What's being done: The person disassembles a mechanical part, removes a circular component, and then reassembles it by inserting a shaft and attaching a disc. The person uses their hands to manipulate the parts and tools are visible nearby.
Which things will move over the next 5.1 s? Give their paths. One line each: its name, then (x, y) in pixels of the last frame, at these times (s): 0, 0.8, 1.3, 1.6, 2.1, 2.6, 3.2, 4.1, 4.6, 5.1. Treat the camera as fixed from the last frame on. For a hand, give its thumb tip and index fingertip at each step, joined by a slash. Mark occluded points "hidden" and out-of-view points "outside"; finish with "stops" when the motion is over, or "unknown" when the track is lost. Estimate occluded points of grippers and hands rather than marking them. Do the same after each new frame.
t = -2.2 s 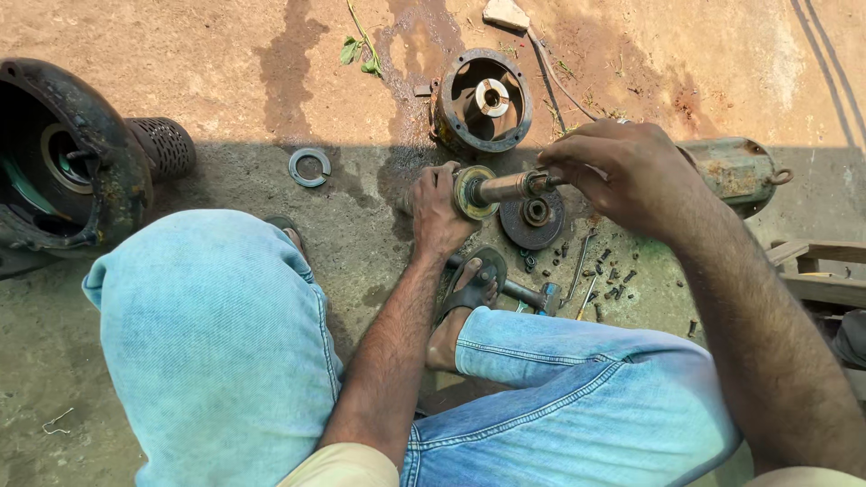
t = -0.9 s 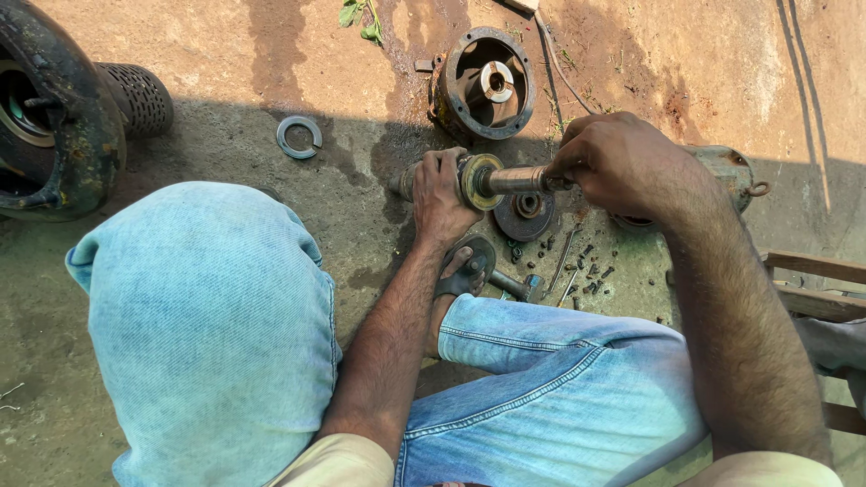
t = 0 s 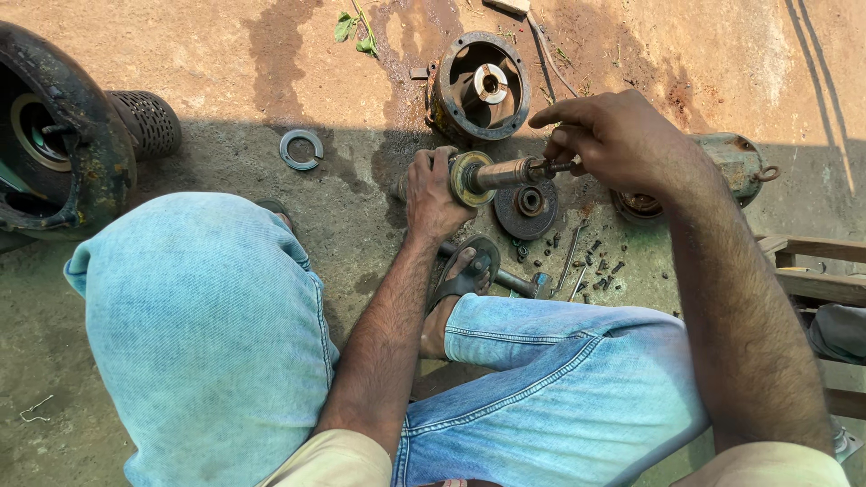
metal rotor shaft with brass collar: (470, 179) (471, 180) (467, 178) (465, 175) (467, 176) (464, 172) (457, 165) (446, 176) (445, 177) (458, 180)
dark round impeller disc: (526, 207) (526, 207) (526, 207) (526, 207) (526, 207) (526, 207) (526, 207) (517, 216) (513, 230) (521, 235)
right hand: (556, 132)/(538, 122) (550, 155)/(529, 154) (538, 158)/(526, 155) (542, 128)/(519, 149) (530, 152)/(517, 150) (521, 150)/(525, 154) (596, 202)/(594, 199) (525, 201)/(549, 191) (523, 222)/(540, 219) (530, 235)/(526, 223)

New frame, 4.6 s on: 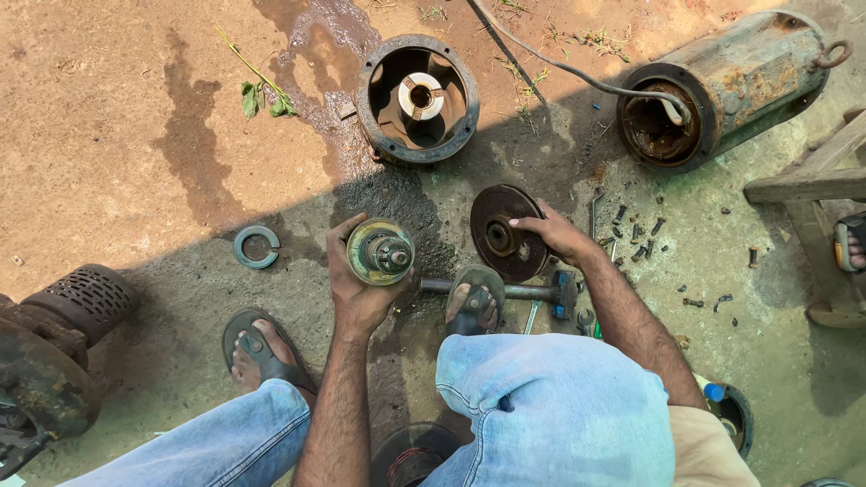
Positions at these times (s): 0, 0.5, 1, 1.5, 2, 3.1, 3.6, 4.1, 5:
metal rotor shaft with brass collar: (380, 253) (399, 246) (412, 227) (418, 223) (426, 217) (426, 218) (424, 218) (407, 227) (428, 266)
dark round impeller disc: (509, 234) (511, 250) (533, 219) (498, 227) (485, 214) (443, 224) (473, 198) (445, 218) (443, 247)
left hand: (415, 270)/(362, 220) (423, 267)/(371, 224) (431, 249)/(381, 209) (437, 242)/(388, 203) (445, 247)/(386, 197) (442, 249)/(390, 198) (442, 248)/(390, 199) (427, 242)/(379, 205) (410, 272)/(382, 240)
right hand: (514, 228)/(540, 206) (519, 251)/(515, 231) (557, 330)/(561, 246) (539, 326)/(535, 282) (542, 308)/(556, 244) (510, 325)/(522, 277) (525, 276)/(525, 261) (511, 290)/(485, 283) (500, 351)/(471, 335)

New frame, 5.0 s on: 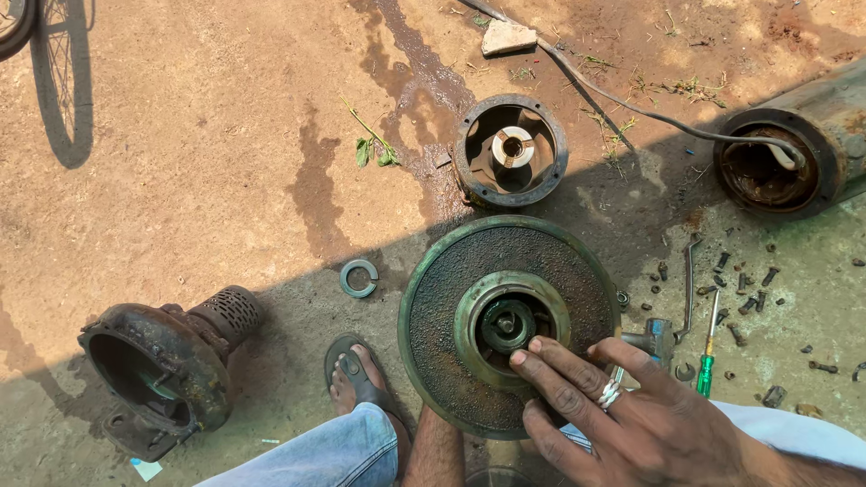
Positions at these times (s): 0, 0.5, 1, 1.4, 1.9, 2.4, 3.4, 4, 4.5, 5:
metal rotor shaft with brass collar: (506, 325) (484, 332) (474, 335) (467, 330) (469, 326) (467, 331) (485, 315) (478, 286) (493, 277) (481, 304)
dark round impeller disc: (507, 326) (514, 315) (513, 311) (508, 307) (506, 306) (502, 307) (477, 330) (478, 288) (480, 303) (483, 307)
left hand: (487, 331)/(463, 297) (478, 340)/(457, 311) (474, 345)/(455, 318) (469, 346)/(453, 319) (468, 346)/(454, 321) (465, 347)/(453, 323) (460, 317)/(457, 291) (449, 303)/(451, 276) (461, 307)/(440, 269) (405, 259)/(365, 225)
right hand: (559, 434)/(532, 415) (581, 426)/(551, 407) (572, 410)/(546, 399) (568, 414)/(543, 395) (561, 406)/(536, 389) (554, 420)/(524, 390) (536, 446)/(520, 380) (422, 260)/(378, 28) (478, 227)/(476, 213) (482, 221)/(479, 205)

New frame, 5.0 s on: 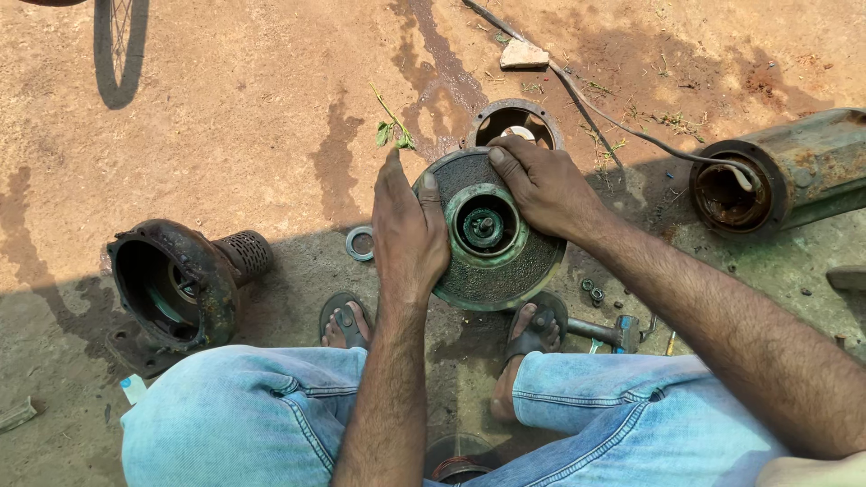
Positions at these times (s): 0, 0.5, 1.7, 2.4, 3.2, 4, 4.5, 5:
metal rotor shaft with brass collar: (483, 226) (479, 224) (485, 214) (504, 199) (447, 223) (515, 210) (520, 208) (493, 215)
dark round impeller disc: (484, 229) (482, 227) (490, 217) (510, 199) (533, 187) (617, 146) (627, 149) (598, 171)
left hand: (427, 167)/(393, 142) (423, 179)/(414, 171) (429, 159)/(431, 172) (445, 146)/(442, 153) (471, 160)/(473, 131) (484, 244)/(474, 199) (487, 249)/(477, 201) (454, 194)/(463, 185)
right hand: (493, 152)/(490, 147) (502, 137)/(501, 113) (507, 129)/(511, 140) (520, 121)/(534, 143) (530, 156)/(537, 98) (612, 112)/(588, 83) (627, 117)/(601, 92) (594, 137)/(578, 96)

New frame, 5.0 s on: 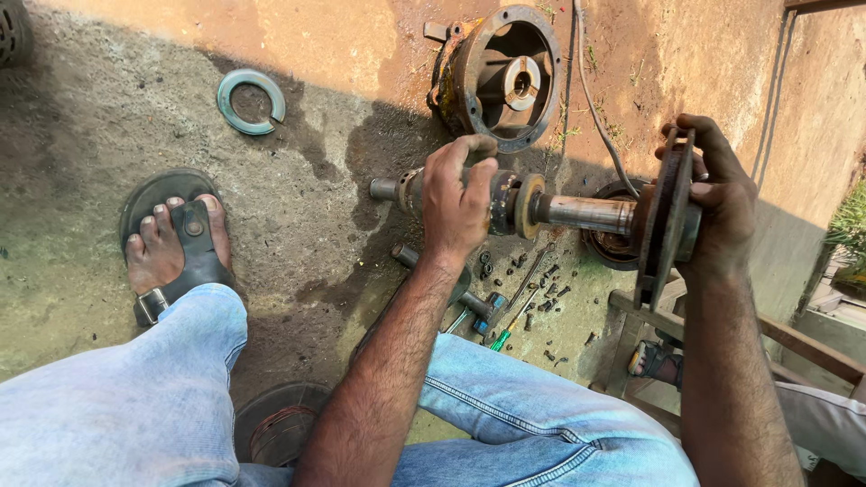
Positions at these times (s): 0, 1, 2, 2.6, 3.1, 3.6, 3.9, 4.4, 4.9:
metal rotor shaft with brass collar: (521, 204) (623, 273) (617, 269) (619, 270) (615, 269) (621, 270) (622, 269) (608, 259) (630, 269)
dark round impeller disc: (667, 216) (623, 277) (619, 274) (622, 274) (617, 272) (622, 275) (623, 274) (610, 262) (631, 271)
left hand: (491, 158)/(493, 144) (649, 172)/(595, 144) (622, 177)/(577, 147) (621, 182)/(579, 145) (615, 179)/(569, 140) (628, 184)/(578, 142) (624, 183)/(580, 143) (606, 169)/(565, 135) (614, 189)/(569, 144)
right hand: (700, 186)/(686, 119) (686, 210)/(683, 143) (675, 212)/(672, 146) (676, 211)/(677, 146) (674, 212)/(676, 149) (678, 212)/(683, 149) (684, 213)/(686, 151) (712, 191)/(681, 145) (706, 228)/(701, 158)

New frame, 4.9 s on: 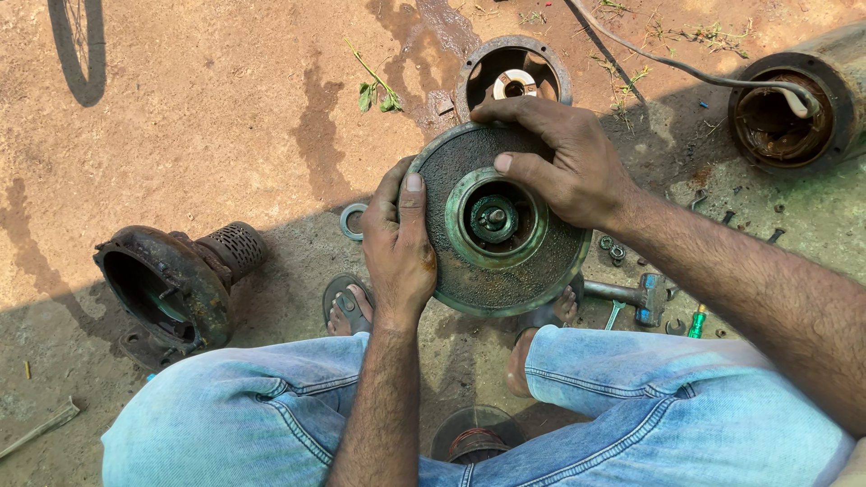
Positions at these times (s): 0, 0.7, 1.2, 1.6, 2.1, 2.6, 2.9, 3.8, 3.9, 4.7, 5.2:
metal rotor shaft with brass collar: (495, 216) (497, 216) (451, 243) (417, 263) (507, 191) (516, 178) (511, 182) (496, 193) (499, 194) (480, 213) (468, 226)
dark round impeller disc: (498, 218) (499, 217) (496, 215) (486, 213) (469, 222) (471, 218) (461, 224) (480, 210) (484, 208) (504, 204) (626, 147)
left hand: (413, 178)/(414, 160) (415, 178)/(415, 159) (415, 176)/(417, 155) (381, 183)/(400, 157) (489, 238)/(463, 210) (496, 240)/(457, 203) (491, 245)/(468, 211) (488, 243)/(477, 217) (486, 240)/(478, 218) (496, 247)/(463, 199) (495, 245)/(470, 203)
right hand: (500, 161)/(484, 115) (480, 183)/(479, 115) (492, 303)/(469, 160) (474, 261)/(466, 155) (457, 256)/(473, 168) (465, 248)/(480, 159) (466, 317)/(441, 182) (534, 130)/(512, 167) (543, 136)/(519, 167) (586, 98)/(538, 134) (680, 70)/(695, 98)

